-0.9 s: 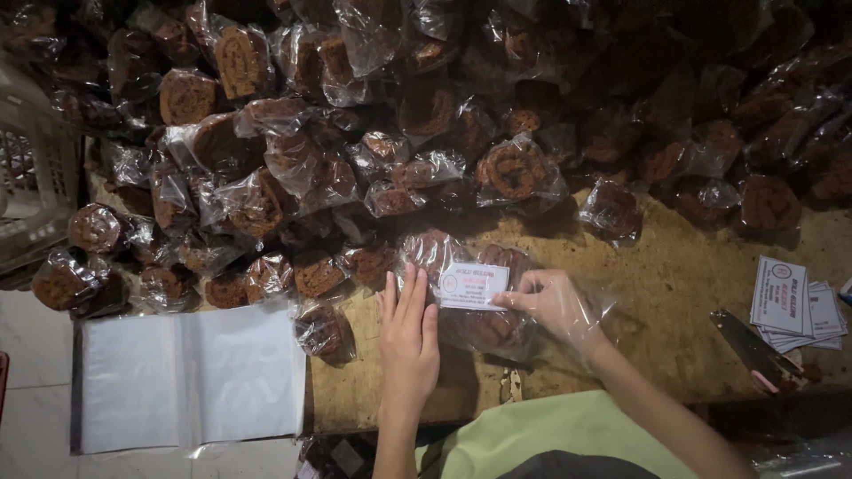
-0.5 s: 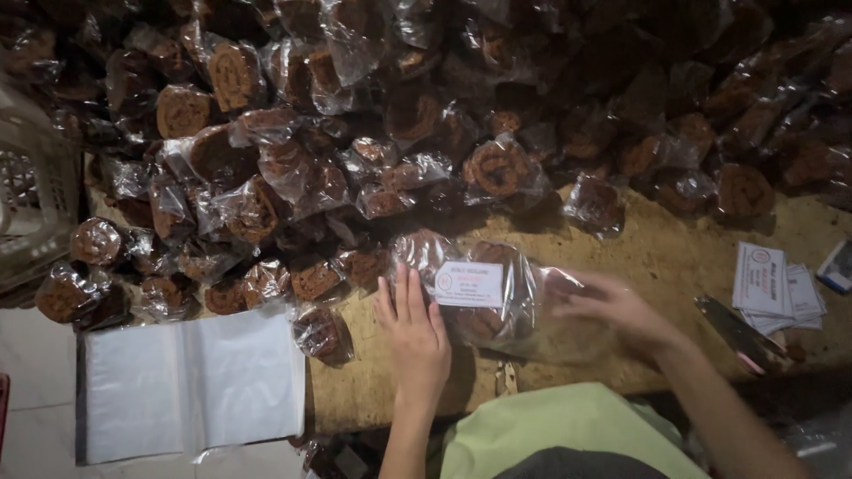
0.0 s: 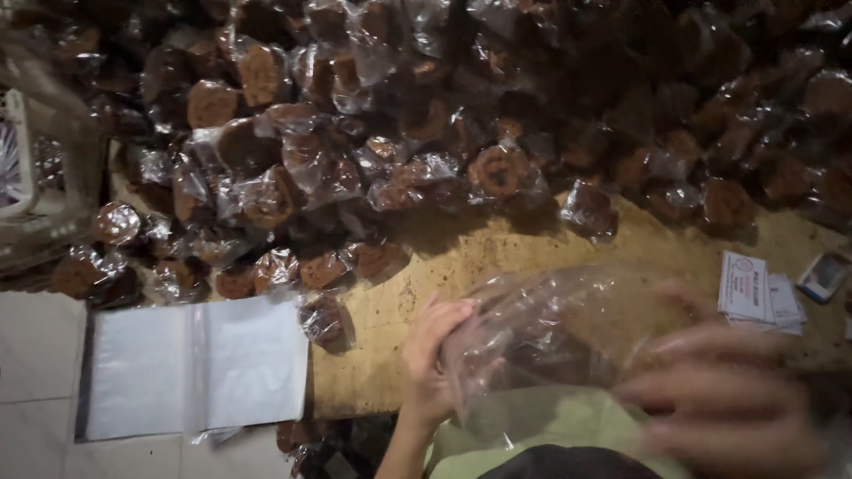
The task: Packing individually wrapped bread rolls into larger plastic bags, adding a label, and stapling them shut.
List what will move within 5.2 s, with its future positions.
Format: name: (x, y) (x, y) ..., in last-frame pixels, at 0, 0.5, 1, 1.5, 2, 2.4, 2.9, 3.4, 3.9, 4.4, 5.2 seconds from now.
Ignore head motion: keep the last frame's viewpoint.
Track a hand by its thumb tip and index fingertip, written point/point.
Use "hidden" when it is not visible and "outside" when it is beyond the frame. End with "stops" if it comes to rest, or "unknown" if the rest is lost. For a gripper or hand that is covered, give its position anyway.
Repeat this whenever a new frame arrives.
clear plastic bag of bread rolls: (513, 353) (504, 294) (461, 299) (457, 290) (489, 313) (523, 284) (537, 297) (536, 297) (525, 286) (541, 270) (578, 286)
metal stapler with pink tip: (716, 328) (716, 328) (716, 328) (716, 328) (716, 328) (716, 328) (716, 328) (716, 328) (716, 328) (706, 326) (615, 336)
left hand: (504, 363)/(472, 313) (478, 303)/(468, 304) (420, 251)/(436, 272) (428, 275)/(416, 267) (474, 321)/(481, 293) (515, 279)/(527, 277) (534, 314)/(526, 311) (526, 289)/(529, 277) (511, 302)/(502, 298) (527, 288)/(522, 307) (578, 322)/(572, 332)
right hand: outside/(633, 440) (548, 247)/(564, 230) (457, 301)/(451, 277) (480, 303)/(480, 296) (511, 309)/(501, 284) (548, 296)/(533, 257) (557, 315)/(560, 309) (544, 320)/(538, 272) (541, 287)/(547, 289) (695, 342)/(724, 328) (600, 371)/(590, 314)

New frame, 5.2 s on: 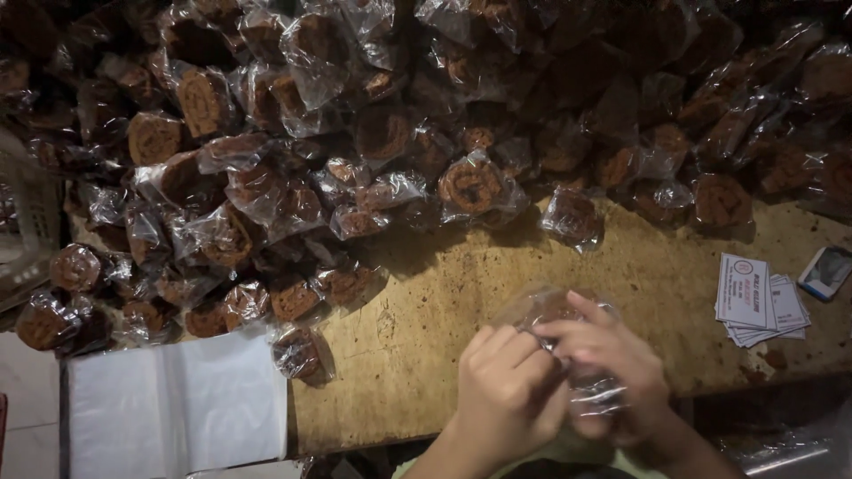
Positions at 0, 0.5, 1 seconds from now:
clear plastic bag of bread rolls: (552, 326) (547, 324) (535, 327)
metal stapler with pink tip: (592, 389) (623, 400) (628, 336)
left hand: (553, 368)/(548, 379) (555, 361)/(557, 380) (568, 393)/(542, 391)
right hand: (577, 431)/(566, 359) (615, 448)/(565, 360) (658, 355)/(625, 318)

